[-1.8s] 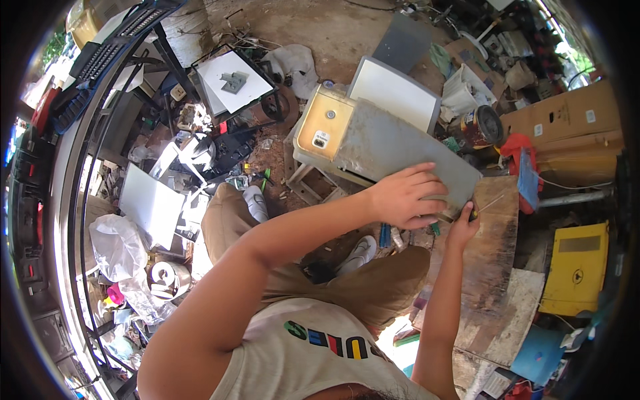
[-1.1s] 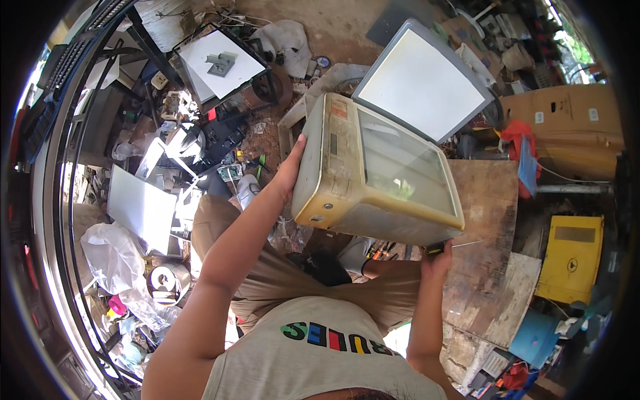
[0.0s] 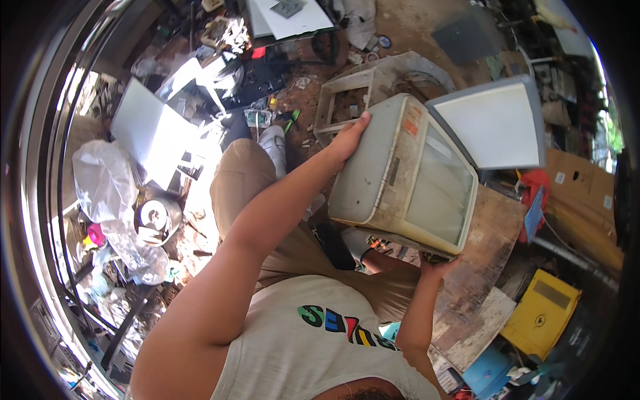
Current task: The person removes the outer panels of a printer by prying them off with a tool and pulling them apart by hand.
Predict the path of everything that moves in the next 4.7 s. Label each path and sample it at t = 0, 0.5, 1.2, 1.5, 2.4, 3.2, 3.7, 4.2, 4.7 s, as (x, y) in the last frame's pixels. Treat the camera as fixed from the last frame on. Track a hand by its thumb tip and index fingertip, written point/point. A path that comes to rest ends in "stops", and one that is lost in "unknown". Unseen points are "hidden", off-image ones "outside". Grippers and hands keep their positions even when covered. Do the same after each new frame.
grey and yellowed printer: (405, 175) (420, 183) (444, 157) (462, 115) (446, 161) (431, 136) (448, 147) (437, 126) (378, 36)
grey plastic side panel: (366, 162) (394, 175) (454, 157) (473, 110) (381, 163) (363, 122) (374, 130) hidden hidden
yellow and black screwdriver: (436, 258) (434, 240) (429, 213) (427, 199) (523, 187) hidden hidden hidden (349, 233)
flat metal bar tool with black grip: hidden hidden hidden hidden (433, 246) (433, 246) (433, 246) (433, 246) (379, 255)
left hand: (365, 114)/(369, 130) (374, 117)/(377, 124) (401, 60)/(407, 40) (477, 45)/(447, 19) (375, 158)/(381, 148) (416, 168)/(367, 102) (471, 163)/(456, 115) (456, 110)/(436, 54) outside
right hand: (462, 256)/(452, 240) (467, 261)/(460, 238) (469, 198)/(457, 173) (452, 192)/(439, 170) (529, 183)/(515, 180) (528, 141)/(524, 150) (528, 135)/(520, 145) (446, 235)/(441, 238) (359, 255)/(359, 264)

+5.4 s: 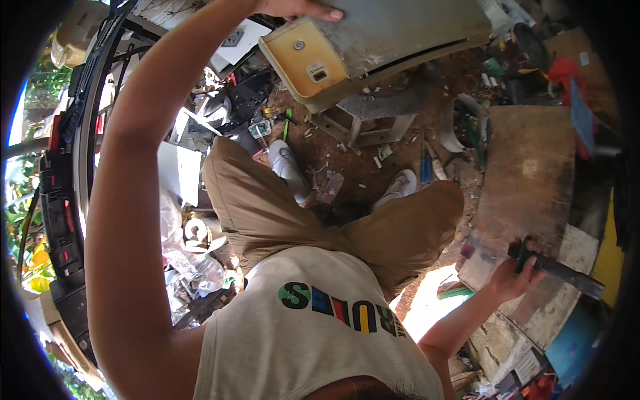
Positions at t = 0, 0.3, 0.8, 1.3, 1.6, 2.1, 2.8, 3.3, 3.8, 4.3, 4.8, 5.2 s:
grey and yellowed printer: (380, 45) (368, 41) (374, 44) (372, 42) (368, 44) (368, 42) (342, 41) (342, 44) (354, 50) (358, 51) (353, 58) (366, 38)
grey plastic side panel: hidden (301, 66) (322, 68) (324, 67) (322, 67) (323, 69) (307, 66) (321, 79) (241, 71) (232, 84) (208, 43) (215, 37)
flat metal bar tool with black grip: (558, 270) (293, 139) (254, 148) (162, 219) (190, 175) (264, 4) outside outside outside outside outside outside
left hand: (341, 20)/(321, 8) (345, 15)/(337, 2) (356, 10)/outside (354, 5)/outside (353, 4)/outside (358, 9)/outside (298, 78)/(255, 40) (271, 43)/(270, 50) (195, 67)/(206, 69) (173, 76)/(184, 87) (188, 45)/(183, 47) (242, 59)/(233, 38)
right hand: (534, 258)/(547, 244) (342, 178)/(344, 170) (345, 178)/(349, 167) (354, 173)/(373, 165) (375, 167)/(381, 164) (382, 20)/(407, 6) outside outside outside outside outside outside

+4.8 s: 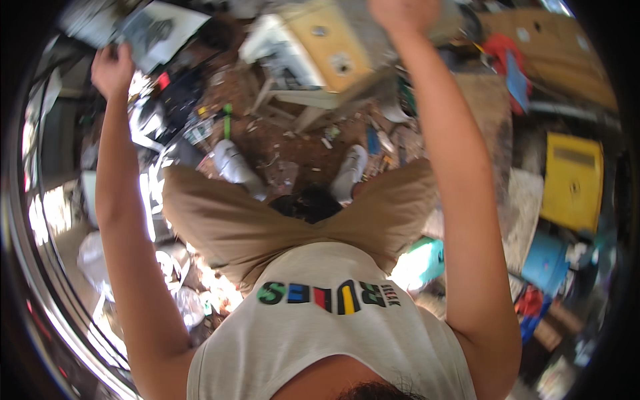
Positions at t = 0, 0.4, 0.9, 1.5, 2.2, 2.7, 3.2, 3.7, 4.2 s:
grey and yellowed printer: (335, 45) (358, 27) (350, 21) (345, 32) (344, 38) (342, 39) (351, 38) (344, 37) (351, 30)
flat metal bar tool with black grip: outside outside outside (446, 9) (448, 11) (448, 11) (447, 14) (443, 14) (440, 9)
left hand: (124, 40)/(115, 45) (227, 45)/(209, 18) (326, 18)/outside (202, 16)/(202, 16) (286, 81)/(308, 81) (288, 81)/(309, 81) (282, 82)/(304, 84) (271, 22)/outside (299, 14)/outside
right hand: outside outside outside (407, 24)/(431, 29) (420, 22)/(431, 24) (419, 22)/(432, 23) (418, 23)/(433, 39) (409, 24)/(432, 50) (399, 25)/(421, 41)

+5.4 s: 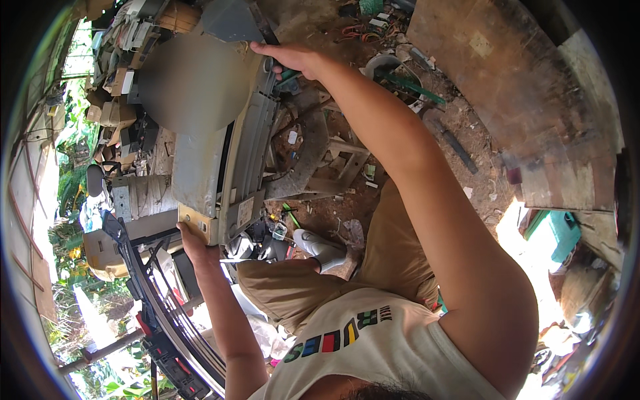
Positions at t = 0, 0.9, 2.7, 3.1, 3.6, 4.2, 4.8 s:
grey and yellowed printer: (220, 150) (235, 133) (246, 122) (240, 130) stops
flat metal bar tool with black grip: (266, 35) (344, 98) (311, 104) (309, 92) (461, 92) (369, 103) (385, 79)
left hand: (179, 222)/(193, 208) (160, 173)/(174, 164) (223, 47)/(224, 56) (239, 143)/(212, 70) (237, 133)/(213, 69) (244, 121)/(216, 66) (237, 122)/(215, 69)
right hand: (250, 47)/(260, 66) (296, 114)/(303, 93) (290, 133)/(309, 114) (293, 125)/(312, 103) (425, 100)/(427, 87) (352, 131)/(342, 132) (348, 118)/(342, 113)

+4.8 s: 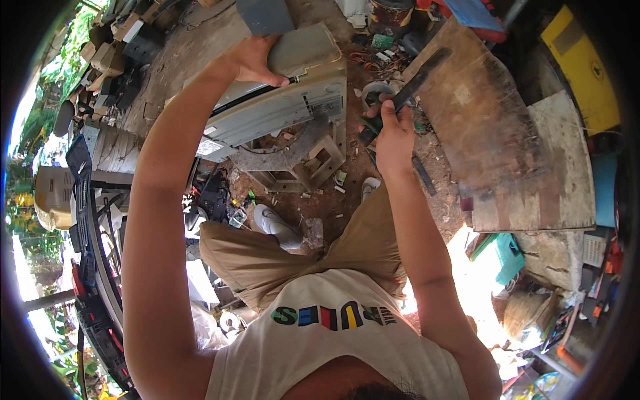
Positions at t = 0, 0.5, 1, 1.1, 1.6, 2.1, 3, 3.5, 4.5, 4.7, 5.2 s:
grey and yellowed printer: (270, 92) (274, 94) (272, 93) (275, 92) (281, 94) (250, 89) (236, 104) (235, 101) (248, 101) (254, 100) (256, 94)
flat metal bar tool with black grip: (415, 85) (482, 105) (430, 101) (432, 128) (409, 205) hidden hidden hidden hidden hidden hidden
left hand: (277, 79)/(276, 32) (273, 79)/(273, 33) (277, 79)/(275, 35) (277, 78)/(278, 31) (274, 83)/(290, 33) (247, 105)/(215, 62) (184, 119)/(169, 121) (181, 117)/(176, 114) (173, 119)/(171, 117) (178, 115)/(174, 115) (159, 128)/(163, 124)
right hand: (383, 100)/(376, 98) (466, 104)/(450, 92) (417, 121)/(409, 120) (425, 149)/(427, 143) (409, 222)/(416, 217) (337, 62)/(333, 53) (241, 109)/(203, 74) (238, 95)/(202, 70) (271, 84)/(260, 41) (263, 82)/(247, 49) (382, 112)/(385, 107)

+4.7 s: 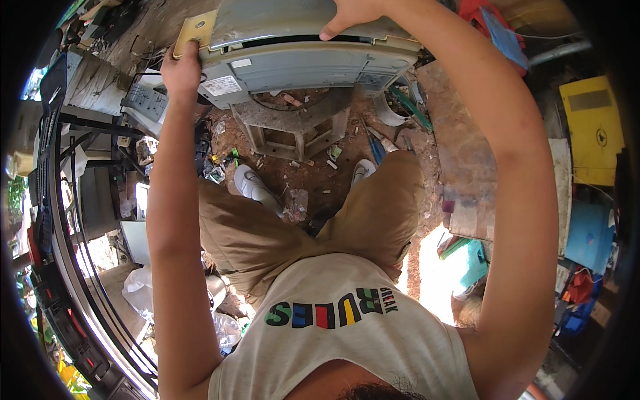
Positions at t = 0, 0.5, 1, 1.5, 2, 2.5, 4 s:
grey and yellowed printer: (295, 48) (278, 45) (282, 46) (285, 44) (306, 39) (325, 25) (245, 19)
left hand: (191, 42)/(181, 44) (159, 57)/(163, 53) (139, 54)/(144, 54) (146, 52)/(153, 51) (153, 64)/(169, 60) (199, 82)/(217, 71) (130, 22)/(150, 13)
right hand: (326, 30)/outside (412, 102)/(410, 97) (359, 77)/(343, 77) (365, 68)/(347, 69) (396, 62)/(369, 64) (449, 38)/(424, 39) outside

